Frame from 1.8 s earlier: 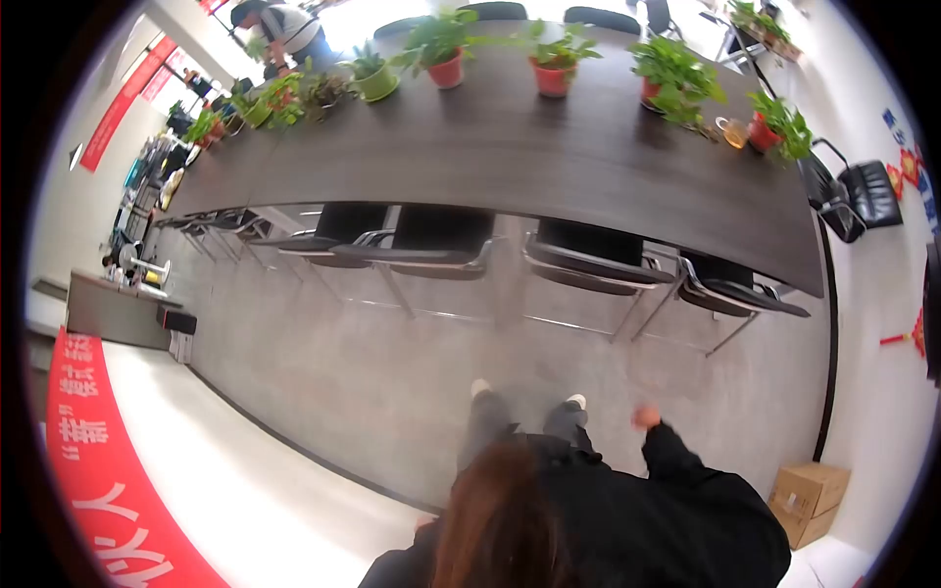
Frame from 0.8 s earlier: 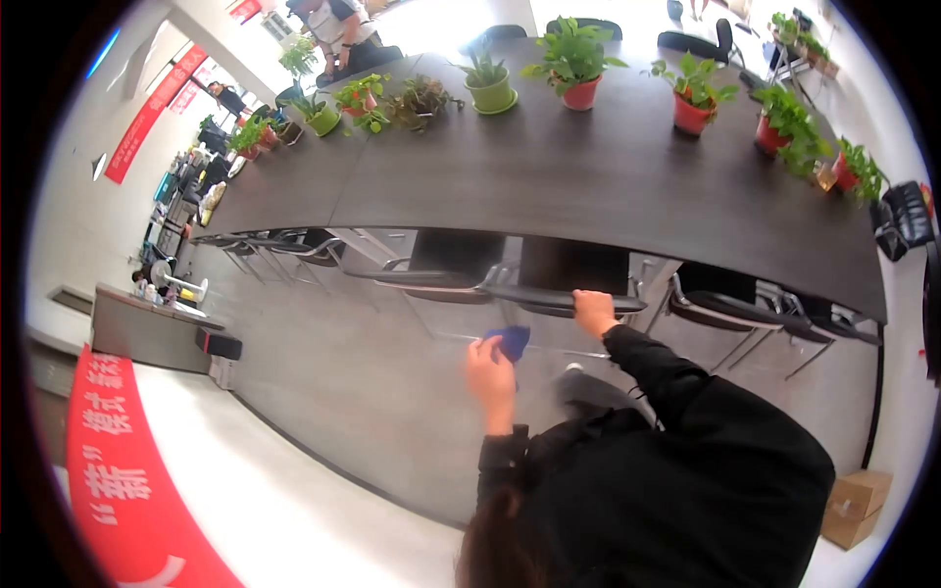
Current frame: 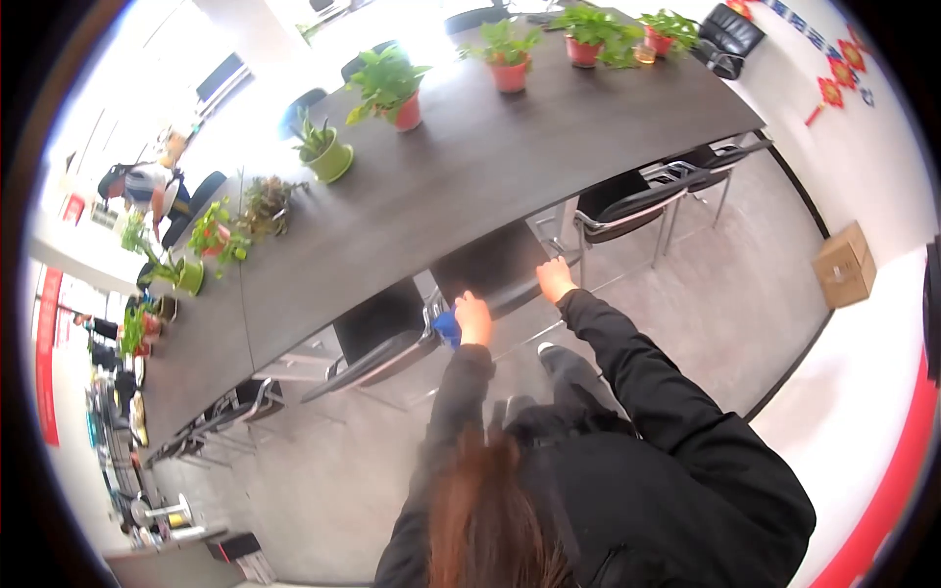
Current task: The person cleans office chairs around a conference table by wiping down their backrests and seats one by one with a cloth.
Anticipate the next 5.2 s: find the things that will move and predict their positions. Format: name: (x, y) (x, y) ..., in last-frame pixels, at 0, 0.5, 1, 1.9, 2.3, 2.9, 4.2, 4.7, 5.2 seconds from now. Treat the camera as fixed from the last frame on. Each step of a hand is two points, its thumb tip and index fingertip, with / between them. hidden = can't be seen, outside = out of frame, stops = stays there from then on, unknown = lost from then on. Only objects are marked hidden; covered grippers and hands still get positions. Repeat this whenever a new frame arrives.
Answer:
blue cleaning cloth: (447, 326) (465, 373) (470, 395) (467, 384) (433, 337) (381, 350) (455, 317) (460, 283) (463, 289)
black chair with chrome frame: (494, 276) (508, 299) (514, 316) (510, 314) (506, 302) stops
left hand: (478, 312)/(473, 308) (492, 370)/(490, 366) (503, 390)/(501, 387) (502, 386)/(499, 378) (467, 320)/(468, 312) (393, 345)/(387, 338) (416, 346)/(421, 347) (439, 314)/(444, 314) (413, 323)/(418, 322)
right hand: (542, 277)/(543, 276) (566, 345)/(565, 344) (579, 363)/(575, 353) (572, 354)/(564, 344) (545, 291)/(538, 267) (509, 300)/(502, 280) (465, 303)/(482, 283) (487, 265)/(474, 252) (478, 283)/(481, 275)

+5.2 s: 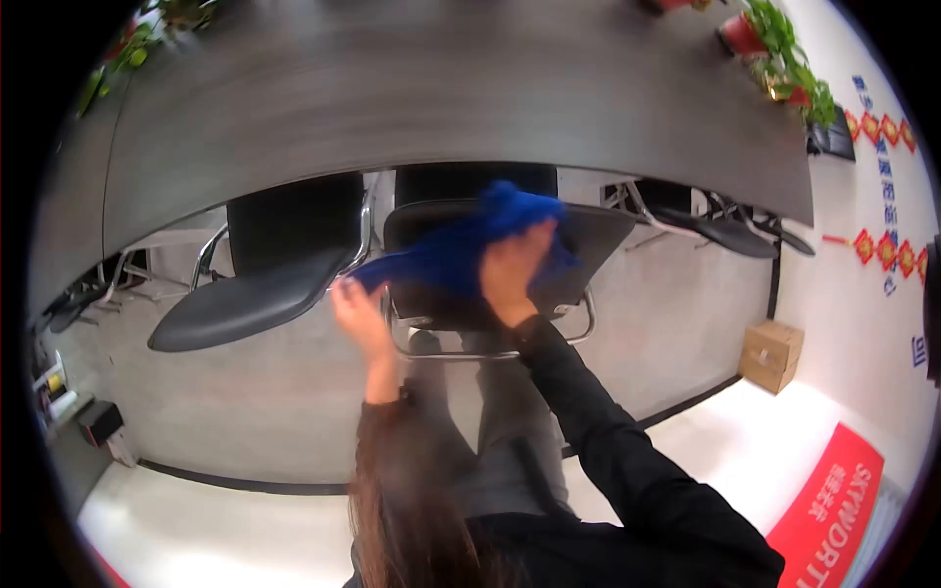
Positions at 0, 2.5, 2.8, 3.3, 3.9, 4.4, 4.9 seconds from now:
blue cleaning cloth: (468, 247) (462, 305) (458, 257) (567, 269) (580, 247) (475, 322) (541, 212)
left hand: (356, 277)/(362, 270) (389, 293)/(400, 287) (391, 263)/(400, 255) (513, 279)/(520, 273) (528, 247)/(540, 243) (409, 325)/(418, 321) (472, 174)/(461, 160)
right hand: (494, 245)/(505, 234) (471, 306)/(455, 293) (473, 275)/(453, 260) (578, 269)/(562, 260) (596, 256)/(582, 243) (487, 326)/(472, 324) (581, 193)/(577, 182)

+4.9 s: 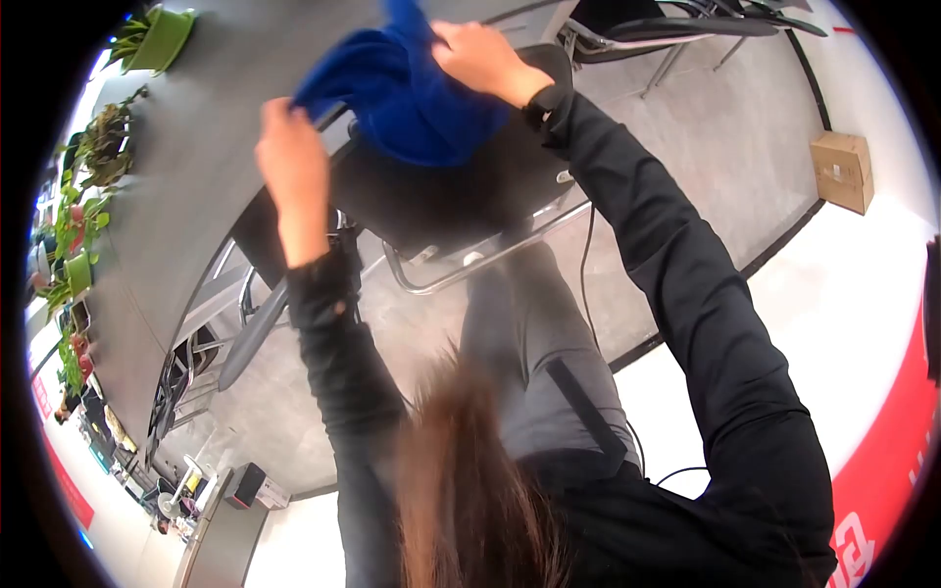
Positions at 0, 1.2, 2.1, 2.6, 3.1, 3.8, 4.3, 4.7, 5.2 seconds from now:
blue cleaning cloth: (404, 96) (682, 332) (583, 309) (556, 213) (665, 308) (198, 349) (248, 341) (302, 395) (314, 418)
black chair with chrome frame: (448, 173) (465, 154) (463, 153) (449, 106) (433, 119) stops
black chair with chrome frame: (257, 287) (257, 287) (257, 287) (257, 287) (257, 287) (262, 278) (267, 277) (292, 305) (301, 325)
left hand: (304, 117)/(295, 113) (404, 283)/(420, 271) (427, 295)/(432, 273) (366, 242)/(390, 220) (441, 450)/(437, 440) (237, 391)/(220, 375) (240, 383)/(238, 378) (278, 421)/(278, 412) (290, 434)/(290, 425)
right hand: (438, 52)/(434, 46) (711, 305)/(674, 310) (586, 242)/(567, 257) (593, 196)/(575, 192) (658, 312)/(665, 306) (248, 375)/(218, 355) (259, 353)/(256, 343) (316, 404)/(306, 396) (330, 421)/(323, 415)

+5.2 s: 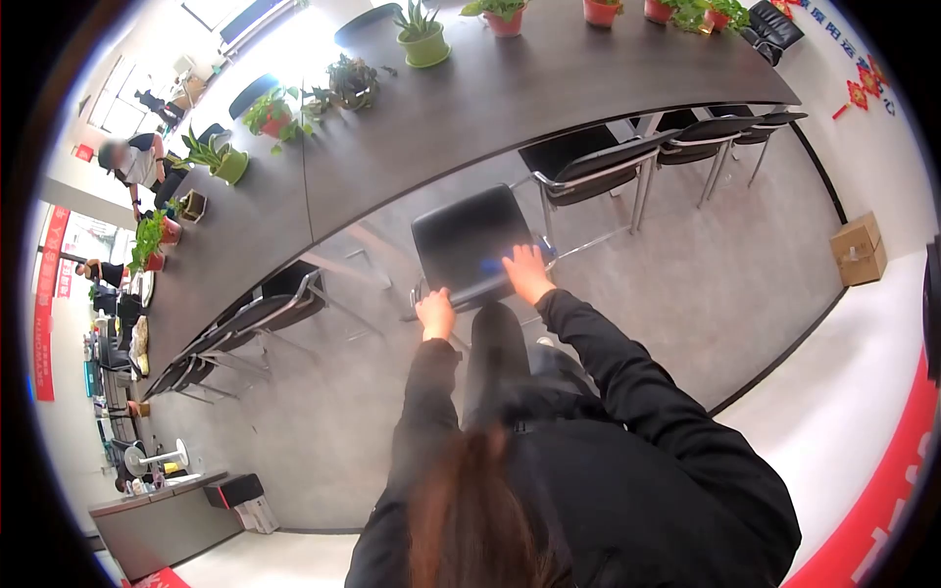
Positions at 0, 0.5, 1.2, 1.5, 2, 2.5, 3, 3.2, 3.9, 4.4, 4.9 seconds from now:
blue cleaning cloth: (498, 265) (492, 258) (559, 223) (518, 212) (435, 209) (407, 206) (434, 228) (439, 196) (492, 197) (484, 184) (474, 217)
black chair with chrome frame: (475, 250) (473, 249) (464, 234) stops
left hand: (443, 301)/(447, 294) (453, 300)/(447, 286) (457, 236)/(448, 218) (505, 238)/(495, 222) (425, 220)/(416, 214) (403, 209)/(389, 208) (425, 238)/(415, 236) (428, 205)/(419, 206) (475, 210)/(473, 200) (469, 195)/(466, 188) (456, 222)/(449, 215)
right hand: (512, 269)/(509, 263) (514, 273)/(502, 250) (555, 219)/(562, 215) (516, 205)/(521, 203) (446, 223)/(444, 209) (419, 204)/(422, 192) (447, 226)/(444, 216) (454, 198)/(456, 184) (504, 208)/(508, 198) (497, 182)/(505, 173) (485, 214)/(491, 204)

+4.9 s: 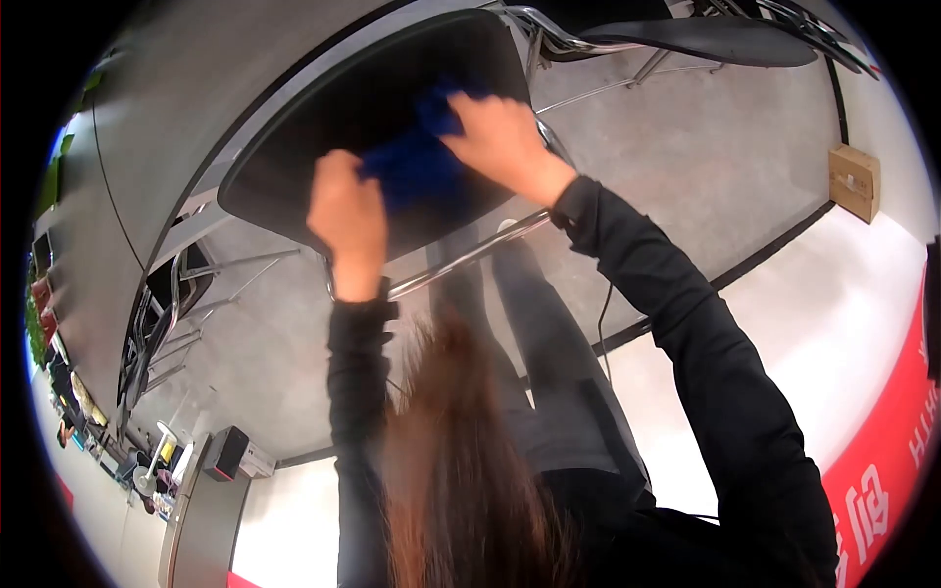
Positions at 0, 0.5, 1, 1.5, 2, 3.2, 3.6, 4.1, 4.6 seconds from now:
blue cleaning cloth: (418, 151) (379, 220) (268, 194) (280, 213) (402, 100) (352, 385) (404, 427) (414, 446) (358, 365)
black chair with chrome frame: (382, 144) (382, 144) (382, 144) (382, 144) (382, 144) (385, 215) (381, 249) (378, 268) (364, 189)
left hand: (373, 172)/(354, 163) (338, 235)/(322, 233) (252, 223)/(243, 233) (264, 231)/(254, 240) (376, 125)/(352, 113) (324, 400)/(310, 398) (366, 437)/(358, 423) (353, 424)/(359, 401) (296, 382)/(305, 351)
right hand: (443, 136)/(456, 110) (412, 208)/(402, 195) (295, 194)/(291, 169) (299, 213)/(292, 190) (447, 92)/(454, 55) (388, 374)/(381, 342) (421, 419)/(431, 399) (438, 468)/(434, 448) (385, 328)/(388, 313)

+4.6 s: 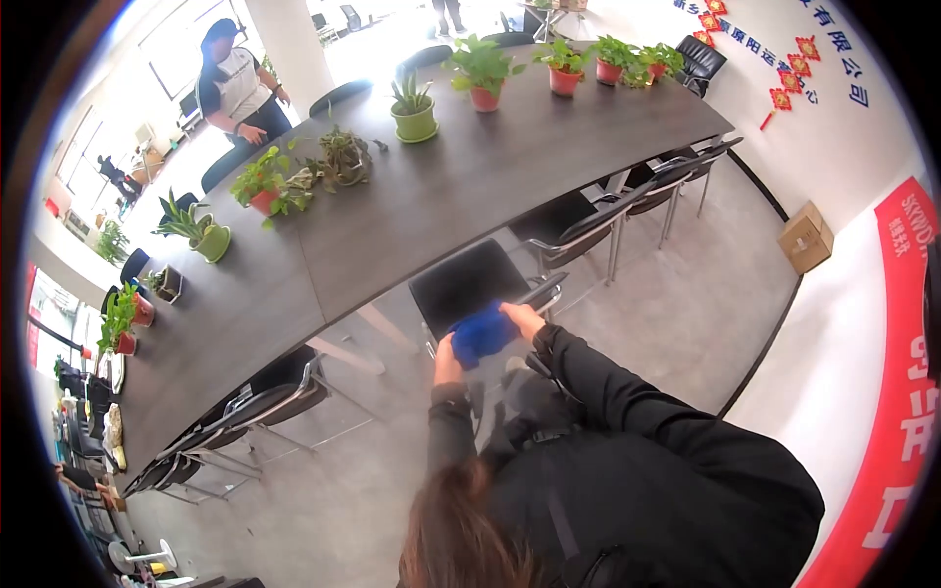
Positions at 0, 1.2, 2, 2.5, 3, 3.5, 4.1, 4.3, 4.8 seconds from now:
blue cleaning cloth: (482, 334) (481, 290) (468, 320) (453, 568) (347, 562) (160, 445) (196, 426) (199, 430) (221, 473)
black chair with chrome frame: (478, 298) (484, 278) (475, 280) (465, 290) stops
black chair with chrome frame: (282, 387) (282, 387) (282, 387) (282, 387) (282, 387) (269, 401) (281, 398) (280, 396) (280, 414)
left hand: (454, 334)/(459, 328) (449, 287)/(458, 289) (441, 337)/(448, 339) (462, 564)/(464, 570) (329, 566)/(342, 567) (173, 448)/(169, 443) (209, 429)/(210, 416) (215, 431)/(213, 426) (232, 474)/(232, 471)
right hand: (498, 303)/(496, 313) (517, 244)/(509, 251) (504, 256)/(495, 270) (528, 357)/(528, 360) (284, 423)/(270, 410) (234, 414)/(223, 408) (239, 409)/(237, 405) (241, 412)/(241, 408) (257, 449)/(259, 449)

